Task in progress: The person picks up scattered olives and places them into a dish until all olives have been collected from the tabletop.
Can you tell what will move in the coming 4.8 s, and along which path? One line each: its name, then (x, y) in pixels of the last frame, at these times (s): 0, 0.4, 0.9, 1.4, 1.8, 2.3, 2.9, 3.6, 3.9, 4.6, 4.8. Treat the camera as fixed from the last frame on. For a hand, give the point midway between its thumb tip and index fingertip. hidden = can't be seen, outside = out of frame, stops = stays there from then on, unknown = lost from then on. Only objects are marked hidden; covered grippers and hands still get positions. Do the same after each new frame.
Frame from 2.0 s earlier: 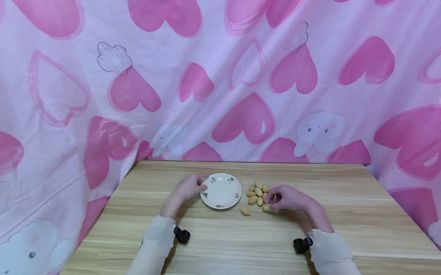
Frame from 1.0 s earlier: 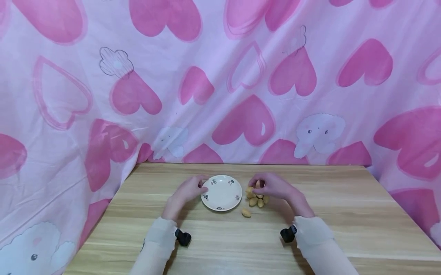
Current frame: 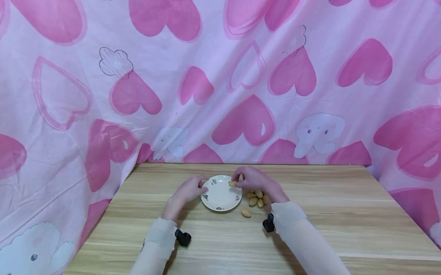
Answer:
right hand: (234, 185) (229, 185) (226, 186) (229, 183) (238, 184) (246, 186) (255, 188) (264, 189) stops

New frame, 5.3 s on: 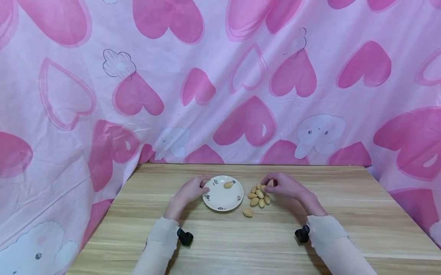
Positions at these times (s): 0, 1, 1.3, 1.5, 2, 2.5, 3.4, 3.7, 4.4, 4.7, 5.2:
yellow-tan olive: (263, 187) (250, 186) (245, 186) (242, 186) (237, 187) stops
right hand: (264, 189) (249, 187) (245, 187) (242, 187) (237, 188) (234, 189) (244, 189) (248, 189) (255, 192) (257, 193) (260, 195)

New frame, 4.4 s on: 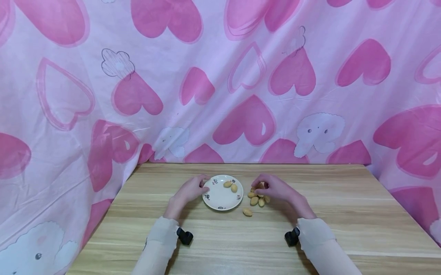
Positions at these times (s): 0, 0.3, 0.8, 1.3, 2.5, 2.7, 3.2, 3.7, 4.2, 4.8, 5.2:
yellow-tan olive: (260, 195) (260, 195) (259, 193) (260, 192) (247, 192) (244, 192) (238, 193) (235, 193) stops
right hand: (255, 191) (257, 192) (259, 194) (260, 194) (246, 194) (244, 194) (238, 195) (235, 195) (240, 192) (250, 189) (254, 186)

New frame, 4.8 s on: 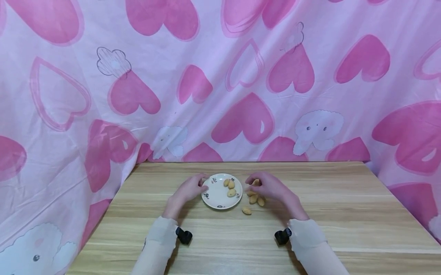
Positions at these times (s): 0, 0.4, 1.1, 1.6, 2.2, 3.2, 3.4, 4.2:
yellow-tan olive: (256, 182) (256, 182) (256, 182) (258, 181) (259, 182) (253, 181) (250, 181) (236, 190)
right hand: (249, 187) (253, 185) (259, 180) (260, 182) (260, 183) (255, 182) (251, 184) (237, 191)

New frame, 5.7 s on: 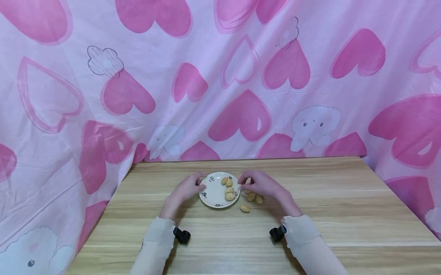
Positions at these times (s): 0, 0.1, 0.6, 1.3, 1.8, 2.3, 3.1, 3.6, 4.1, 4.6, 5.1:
yellow-tan olive: (250, 185) (250, 185) (250, 185) (250, 185) (250, 185) (250, 185) (249, 184) (244, 181) (234, 180) (225, 180) (217, 181)
right hand: (241, 187) (242, 187) (246, 185) (250, 185) (251, 186) (252, 186) (251, 184) (246, 182) (235, 181) (226, 180) (218, 182)

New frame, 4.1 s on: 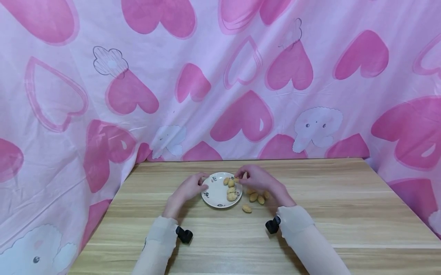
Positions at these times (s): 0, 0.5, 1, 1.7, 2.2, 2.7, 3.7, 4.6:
yellow-tan olive: (236, 180) (227, 180) (219, 181) (218, 184) stops
right hand: (237, 181) (228, 181) (220, 182) (218, 184) (225, 183) (231, 184) (243, 189) (249, 191)

